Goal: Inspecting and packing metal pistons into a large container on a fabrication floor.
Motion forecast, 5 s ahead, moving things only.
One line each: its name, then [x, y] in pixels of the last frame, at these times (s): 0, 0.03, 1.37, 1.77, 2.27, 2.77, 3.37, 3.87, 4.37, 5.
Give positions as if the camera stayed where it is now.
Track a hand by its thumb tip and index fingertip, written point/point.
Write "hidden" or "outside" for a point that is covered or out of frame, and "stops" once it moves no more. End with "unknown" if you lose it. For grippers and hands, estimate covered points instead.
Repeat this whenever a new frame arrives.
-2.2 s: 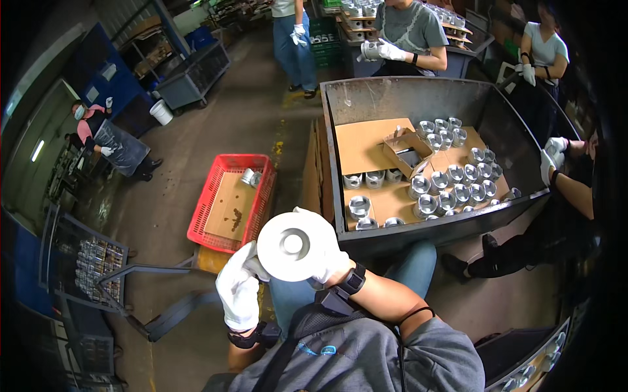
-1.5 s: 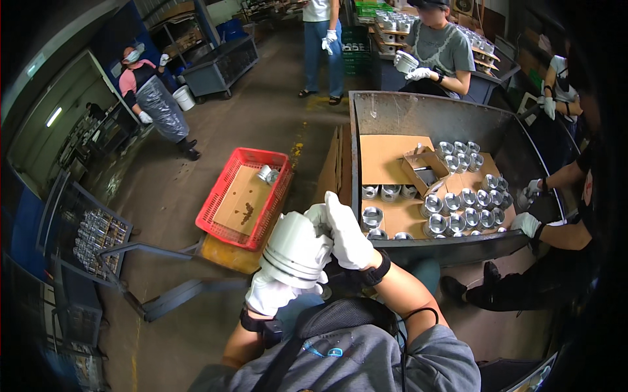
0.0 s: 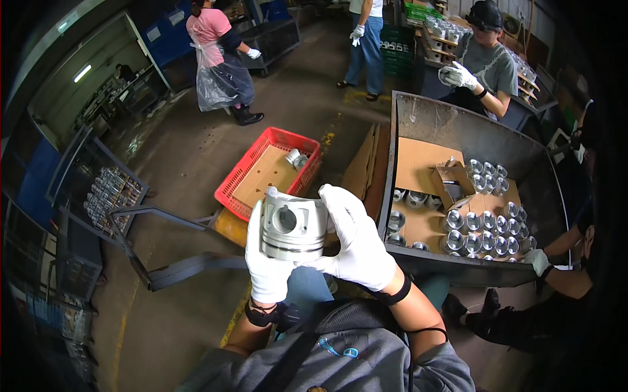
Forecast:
silver metal piston: [293, 227] [293, 228] [294, 233] [288, 223] [300, 229] [311, 225] [284, 236] [287, 231] [307, 231] [332, 240]
left hand: [297, 235]/[260, 202] [300, 235]/[261, 201] [301, 240]/[315, 211] [277, 239]/[303, 213] [285, 229]/[275, 199] [313, 245]/[281, 194] [295, 246]/[299, 207] [251, 239]/[303, 211] [319, 262]/[306, 214] [332, 261]/[321, 213]
right hand: [304, 260]/[321, 194] [304, 260]/[322, 193] [311, 268]/[327, 205] [312, 263]/[331, 190] [313, 262]/[330, 187] [337, 248]/[337, 218] [324, 275]/[337, 239] [342, 263]/[365, 204] [352, 252]/[375, 201] [343, 276]/[347, 252]

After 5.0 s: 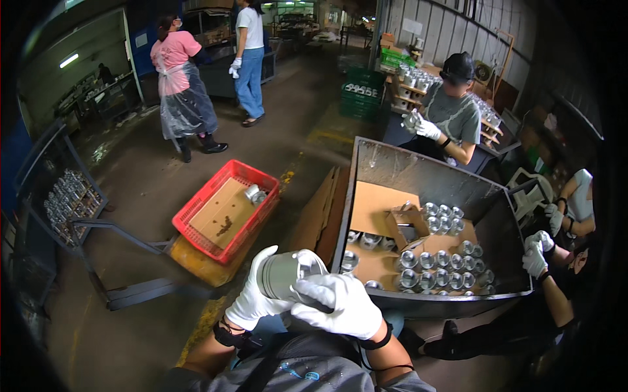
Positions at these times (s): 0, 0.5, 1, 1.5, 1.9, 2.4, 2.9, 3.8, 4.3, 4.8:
silver metal piston: [290, 276] [398, 244] [391, 253] [375, 276] [373, 272] [377, 276] [417, 228] outside outside outside
silver metal piston: [373, 286] [373, 286] [373, 286] [373, 286] [373, 286] [375, 295] [400, 258] outside outside outside
silver metal piston: [349, 261] [349, 261] [349, 261] [349, 261] [349, 261] [349, 261] [349, 261] [334, 258] [326, 257] [334, 279]
silver metal piston: [351, 278] [351, 278] [351, 278] [351, 278] [351, 278] [351, 278] [351, 278] [351, 278] [319, 286] [334, 256]
left hand: [290, 296]/[280, 250] [327, 306]/[340, 271] [342, 302]/[359, 286] [339, 296]/[359, 290] [338, 296]/[358, 289] [357, 296]/[352, 290] [343, 299]/[361, 286] [377, 256]/[382, 253] [323, 273]/[320, 268] [347, 261]/[345, 257]
right hand: [301, 310]/[305, 288] [406, 244]/[401, 245] [391, 255]/[392, 255] [370, 278]/[369, 279] [371, 288]/[371, 280] [373, 291]/[374, 281] [415, 251]/[415, 246] outside outside outside

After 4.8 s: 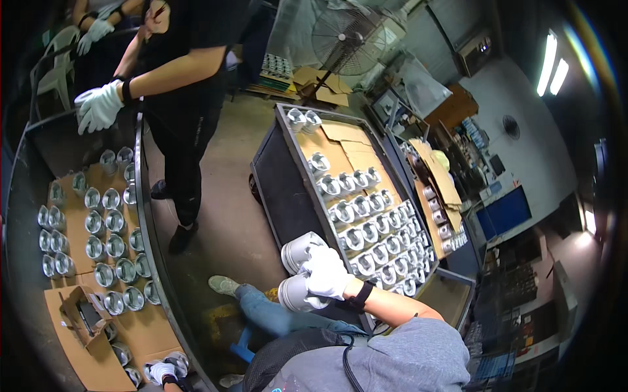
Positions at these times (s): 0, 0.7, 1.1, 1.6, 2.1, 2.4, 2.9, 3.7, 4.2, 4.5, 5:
silver metal piston: [302, 253] [427, 178] [403, 192] [390, 200] [402, 188] [402, 188] [402, 188] [402, 188] [402, 188] [394, 191] [409, 185]
silver metal piston: [299, 293] [414, 187] [391, 198] [377, 204] [395, 191] stops
silver metal piston: [177, 364] [176, 293] [192, 200] [323, 104] [399, 132] [395, 161] [383, 178] [382, 181] [394, 173] stops
silver metal piston: [155, 371] [177, 311] [215, 234] [326, 129] [387, 145] [379, 168] [367, 185] [365, 190] [388, 174] stops
left hand: [148, 356]/[146, 358] [130, 322]/[126, 322] [185, 215]/[181, 214] [304, 114]/[303, 113] [387, 140]/[391, 138] [383, 166]/[386, 162] [374, 183]/[375, 180] [371, 188]/[374, 184] [379, 170]/[386, 167] [336, 161]/[338, 155] [314, 187]/[311, 180]
right hand: [308, 277]/[305, 271] [418, 180]/[420, 182] [395, 193]/[396, 195] [381, 200]/[382, 202] [404, 224]/[404, 221] [399, 250]/[399, 248] [397, 249]/[396, 249] [390, 246]/[390, 243] [400, 196]/[399, 197] [384, 195]/[381, 197] [383, 184]/[381, 183]

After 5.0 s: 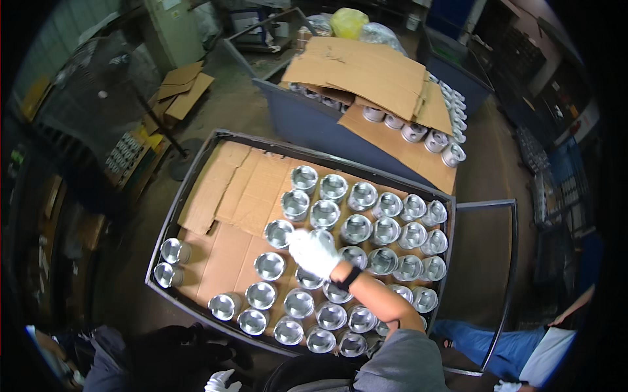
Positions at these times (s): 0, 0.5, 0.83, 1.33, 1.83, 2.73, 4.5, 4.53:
left hand: [239, 384]/[232, 371] outside outside outside outside [391, 385]/[389, 384] outside outside
right hand: [296, 250]/[293, 246] [284, 390]/[282, 384] outside outside outside outside outside outside

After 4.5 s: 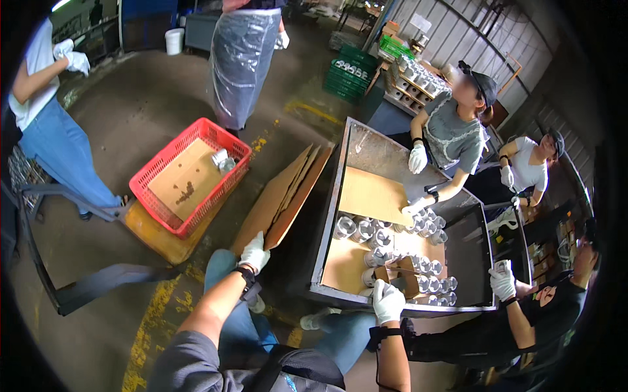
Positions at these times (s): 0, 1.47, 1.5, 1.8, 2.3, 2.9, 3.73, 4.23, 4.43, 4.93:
stack of brown cardboard sheets: [284, 199] [279, 197] [279, 197] [271, 201] [279, 204] [294, 179] [292, 188] stops
left hand: [266, 249]/[260, 233] [239, 255]/[246, 261] [249, 254]/[260, 265] [239, 247]/[254, 251] [254, 246]/[259, 247] [278, 218]/[284, 219] [275, 227]/[295, 245] [253, 245]/[265, 252] [227, 253]/[231, 257] [228, 280]/[224, 280]
right hand: [378, 281]/[379, 291] [273, 215]/[274, 223] [289, 212]/[289, 221] [275, 220]/[278, 226] [284, 220]/[291, 231] [315, 179]/[318, 186] [363, 256]/[376, 230] [384, 277]/[387, 288] [390, 281]/[390, 276] [386, 274]/[385, 280]

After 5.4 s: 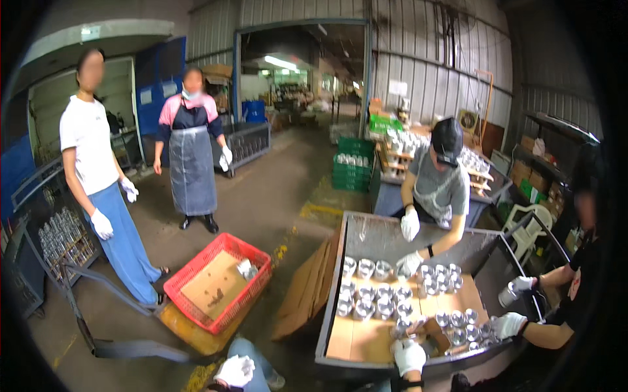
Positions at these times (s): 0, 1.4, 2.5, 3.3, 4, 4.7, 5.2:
left hand: [235, 358]/[244, 360] [264, 388]/outside [160, 240]/[169, 255] [346, 364]/[344, 348] [331, 344]/[327, 318] [331, 288]/[322, 262] [326, 285]/[323, 265]
right hand: [397, 342]/[400, 348] [395, 362]/[401, 365] [389, 348]/[393, 345] [395, 346]/[397, 344] [388, 348]/[391, 351] [389, 352]/[391, 353] [411, 313]/[416, 313]

